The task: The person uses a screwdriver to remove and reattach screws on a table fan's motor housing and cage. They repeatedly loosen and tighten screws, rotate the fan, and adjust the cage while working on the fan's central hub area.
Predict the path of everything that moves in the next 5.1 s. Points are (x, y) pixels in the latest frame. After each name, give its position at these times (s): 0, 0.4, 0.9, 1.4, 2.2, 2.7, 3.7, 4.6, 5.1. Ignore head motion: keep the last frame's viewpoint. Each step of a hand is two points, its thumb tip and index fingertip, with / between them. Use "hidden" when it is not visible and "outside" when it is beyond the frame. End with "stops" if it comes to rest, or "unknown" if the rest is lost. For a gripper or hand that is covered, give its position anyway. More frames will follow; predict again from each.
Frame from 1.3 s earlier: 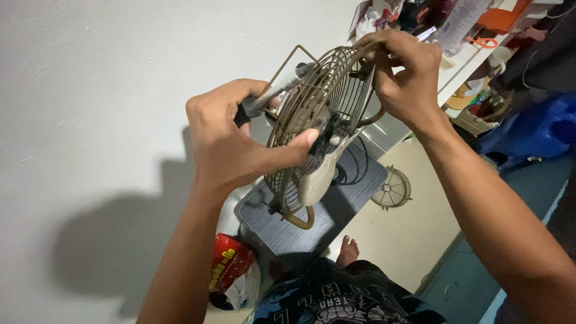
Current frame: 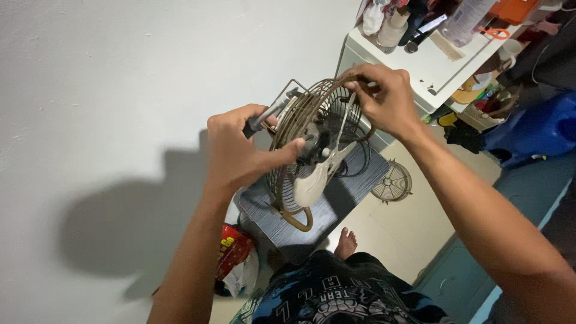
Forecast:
small table fan with wire cage: (317, 148) (320, 142) (314, 160) (310, 179) (298, 178) (307, 183) (309, 178) (312, 177) (345, 193)
black-handled screwdriver: (259, 120) (268, 123) (277, 140) (291, 178) (280, 190) (277, 203) (286, 177) (287, 174) (305, 155)
left hand: (303, 140)/(280, 128) (316, 146)/(290, 129) (310, 160)/(284, 150) (317, 193)/(294, 185) (307, 197)/(283, 187) (274, 205)/(278, 207) (304, 177)/(292, 177) (304, 176)/(292, 179) (306, 159)/(313, 158)
right hand: (349, 83)/(343, 76) (362, 76)/(352, 67) (347, 111)/(335, 106) (328, 151)/(324, 142) (325, 196)/(322, 196) (317, 205)/(312, 198) (313, 198)/(309, 196) (314, 200)/(312, 200) (372, 194)/(375, 199)

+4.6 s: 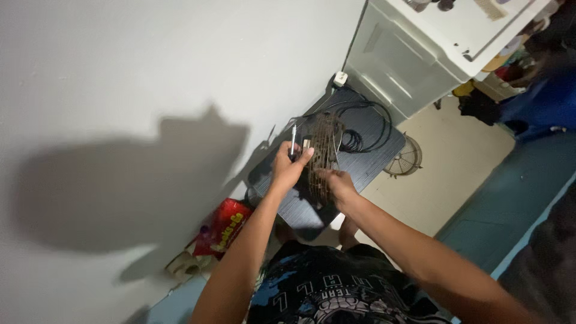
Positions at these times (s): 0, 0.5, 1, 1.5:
small table fan with wire cage: (322, 153) (365, 179) stops
black-handled screwdriver: (292, 147) (315, 127) (379, 152) (437, 208)
left hand: (312, 150)/(298, 152) (317, 133)/(325, 131) (386, 159)/(389, 157) (452, 201)/(443, 198)
right hand: (321, 174)/(319, 174) (388, 171)/(391, 177) (426, 176)/(419, 167) (460, 240)/(443, 226)

